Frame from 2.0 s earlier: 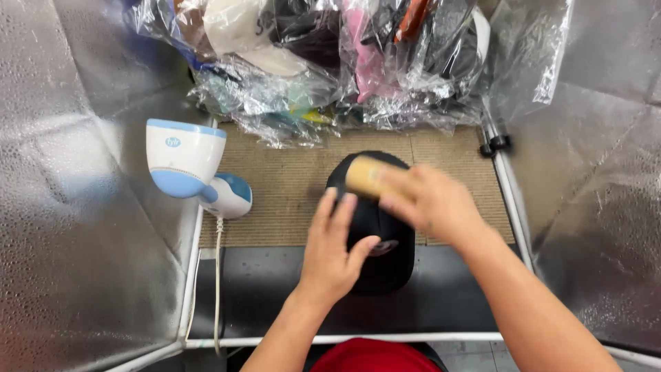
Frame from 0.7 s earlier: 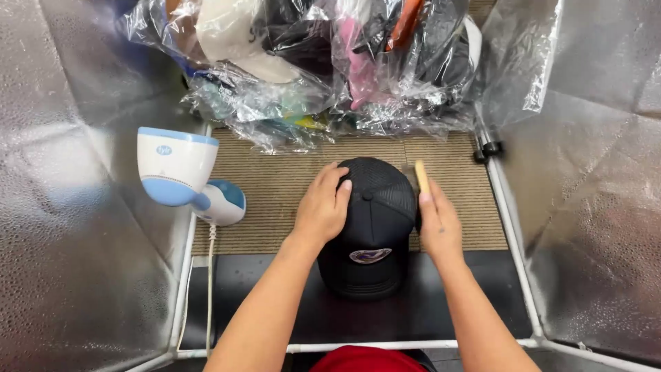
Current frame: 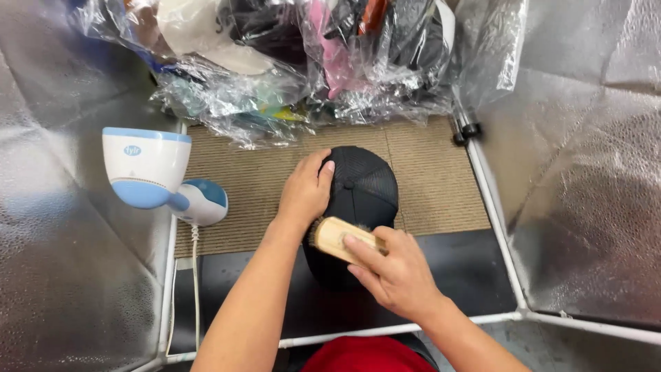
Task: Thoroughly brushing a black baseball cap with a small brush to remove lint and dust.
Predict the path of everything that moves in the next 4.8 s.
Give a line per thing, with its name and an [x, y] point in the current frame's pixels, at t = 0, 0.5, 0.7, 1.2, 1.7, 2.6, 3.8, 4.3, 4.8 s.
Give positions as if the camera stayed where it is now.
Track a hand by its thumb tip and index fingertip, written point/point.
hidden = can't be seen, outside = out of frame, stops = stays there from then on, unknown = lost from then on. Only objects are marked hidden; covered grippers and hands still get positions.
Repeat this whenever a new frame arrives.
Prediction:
black baseball cap: [353, 212] [352, 214] [352, 214] [351, 215] [352, 214] [354, 218] [404, 161] [413, 158] [412, 162]
small wooden brush: [346, 241] [369, 297] [378, 275] [420, 251] [427, 242] [462, 227] [466, 219] stops
left hand: [329, 164]/[329, 150] [329, 163]/[328, 150] [330, 164]/[329, 150] [329, 164]/[329, 151] [329, 164]/[328, 150] [317, 183]/[287, 179] [382, 134]/[354, 143] [392, 138]/[362, 125] [393, 133]/[365, 142]
right hand: [354, 265]/[350, 241] [380, 321]/[379, 292] [383, 301]/[390, 273] [421, 271]/[431, 248] [430, 260]/[447, 239] [445, 227]/[453, 220] [437, 133]/[443, 133] [437, 120]/[448, 124] [428, 128]/[438, 114]

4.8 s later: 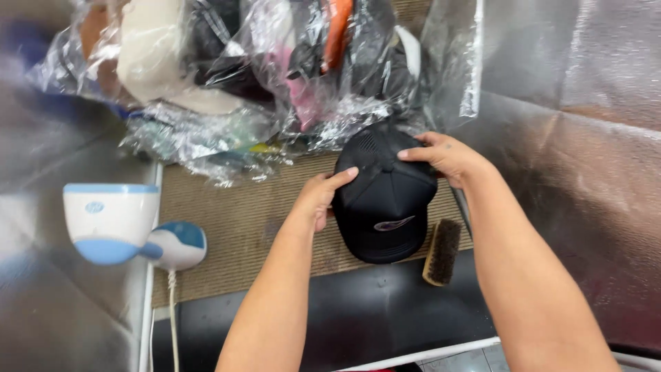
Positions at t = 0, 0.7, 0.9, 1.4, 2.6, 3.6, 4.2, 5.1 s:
black baseball cap: [385, 192] [361, 269] [346, 281] [293, 279] [331, 290] [320, 268] [326, 274] [330, 286]
small wooden brush: [442, 252] [442, 252] [442, 252] hidden [265, 282] [257, 336] [266, 311] [275, 295]
left hand: [362, 167]/[339, 173] [324, 199]/[314, 198] [259, 279]/[277, 256] [260, 325]/[260, 306] [297, 325]/[293, 315] [284, 317]/[278, 304] [300, 321]/[290, 303] [299, 327]/[292, 300]
right hand: [398, 158]/[408, 142] [399, 207]/[391, 160] [369, 216]/[365, 200] [397, 234]/[408, 213] [284, 300]/[279, 264] [287, 354]/[264, 321] [295, 322]/[286, 284] [308, 314]/[304, 270]

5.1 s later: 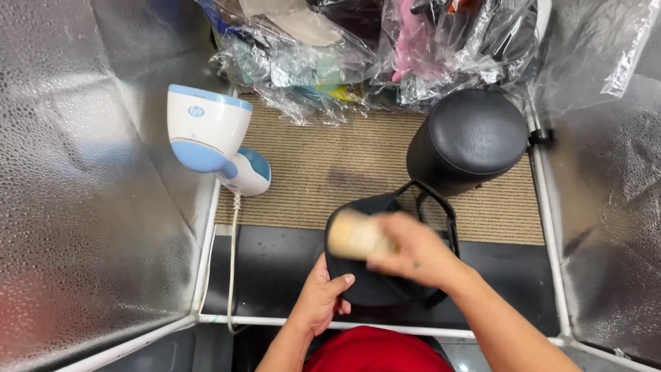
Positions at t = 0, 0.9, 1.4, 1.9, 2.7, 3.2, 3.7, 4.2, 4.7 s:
black baseball cap: [390, 246] [390, 249] [380, 237] [387, 229] [386, 238] [372, 239] [460, 199] [471, 217] [387, 210]
small wooden brush: [360, 237] [370, 225] [396, 185] [355, 242] [394, 161] [417, 177] [555, 150] [607, 194] [371, 173]
black cylindrical hat form: [468, 142] [468, 142] [468, 142] [468, 142] [470, 136] [492, 151] [511, 160] stops
left hand: [354, 276]/[348, 250] [354, 276]/[351, 253] [352, 263]/[347, 246] [352, 251]/[341, 226] [348, 256]/[343, 236] [325, 241]/[318, 222] [390, 182]/[392, 163] [416, 185]/[406, 168] [349, 229]/[346, 222]
right hand: [369, 266]/[371, 224] [375, 254]/[381, 215] [390, 206]/[408, 188] [362, 268]/[360, 236] [392, 184]/[400, 160] [415, 196]/[431, 173] [559, 168]/[545, 165] [603, 208]/[612, 199] [370, 196]/[385, 182]

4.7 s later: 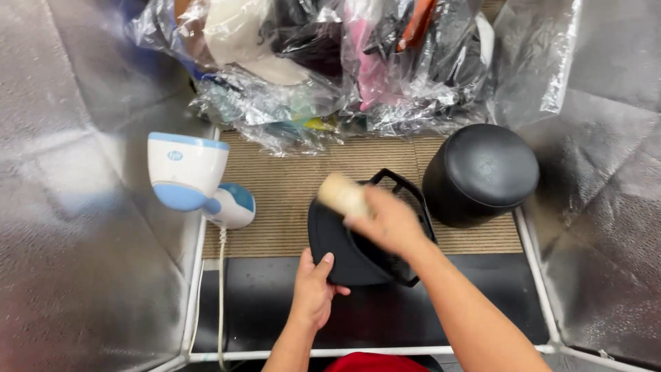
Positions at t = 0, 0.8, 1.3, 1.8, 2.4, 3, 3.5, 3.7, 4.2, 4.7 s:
small wooden brush: [347, 198] [339, 224] [369, 188] [334, 259] [341, 258] [334, 265] [365, 184] [343, 204] [329, 246] [374, 176]
left hand: [331, 254]/[329, 247] [335, 262]/[333, 264] [336, 262]/[335, 260] [338, 262]/[340, 253] [341, 264]/[333, 251] [339, 265]/[342, 257] [336, 261]/[335, 260] stops
right hand: [348, 221]/[362, 205] [346, 252]/[351, 213] [365, 208]/[380, 187] [348, 281]/[336, 244] [354, 277]/[340, 242] [347, 283]/[334, 245] [361, 209]/[377, 183] [347, 229]/[359, 195] [342, 265]/[336, 229] [367, 195]/[388, 181]

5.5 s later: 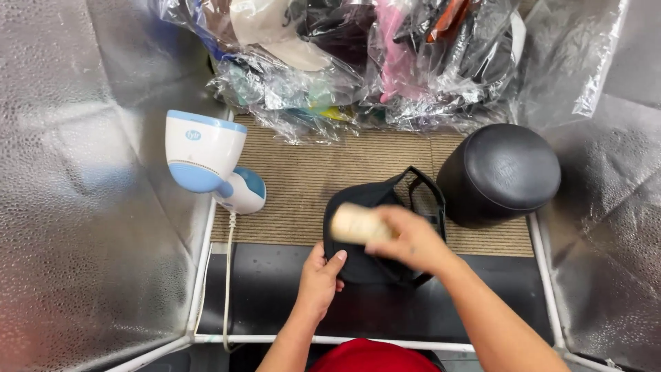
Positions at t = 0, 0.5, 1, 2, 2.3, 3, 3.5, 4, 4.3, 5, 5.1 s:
black baseball cap: [383, 227] [382, 230] [373, 226] [379, 227] [372, 226] [382, 224] [376, 234] [358, 200] [346, 210] [341, 208] [333, 208]
small wooden brush: [362, 226] [365, 209] [397, 182] [373, 185] [389, 169] [349, 250] [393, 173] [412, 203] [395, 227] [418, 205] [395, 221]
left hand: [343, 252]/[342, 245] [343, 253]/[341, 251] [341, 253]/[342, 246] [342, 252]/[343, 246] [342, 253]/[342, 245] [343, 259]/[340, 243] [353, 266]/[350, 250] [323, 223]/[320, 218] [340, 252]/[336, 238] [341, 249]/[331, 226] [336, 249]/[327, 228]
right hand: [370, 251]/[372, 216] [368, 236]/[378, 206] [390, 201]/[409, 186] [369, 213]/[388, 188] [369, 205]/[387, 183] [362, 271]/[354, 236] [387, 191]/[404, 178] [409, 229]/[427, 200] [395, 259]/[409, 240] [411, 219]/[426, 218] [391, 245]/[405, 225]

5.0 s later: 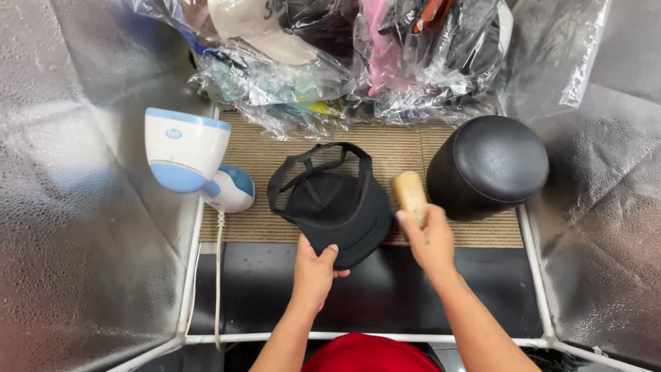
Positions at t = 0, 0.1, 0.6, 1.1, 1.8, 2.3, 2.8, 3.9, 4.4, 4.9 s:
small wooden brush: [410, 200] [387, 217] [395, 211] [358, 252] [396, 216] [365, 262] [400, 213] [379, 214] [365, 224] [401, 200]
left hand: [333, 246]/[322, 223] [328, 247]/[318, 225] [324, 245]/[316, 225] [323, 243]/[317, 228] [325, 244]/[318, 223] [325, 248]/[322, 232] stops
right hand: [403, 215]/[418, 213] [383, 241]/[397, 220] [392, 228]/[403, 220] [361, 275]/[366, 241] [388, 234]/[400, 239] [370, 286]/[378, 255] [393, 231]/[411, 223] [379, 239]/[389, 216] [369, 252]/[381, 224] [396, 215]/[411, 217]

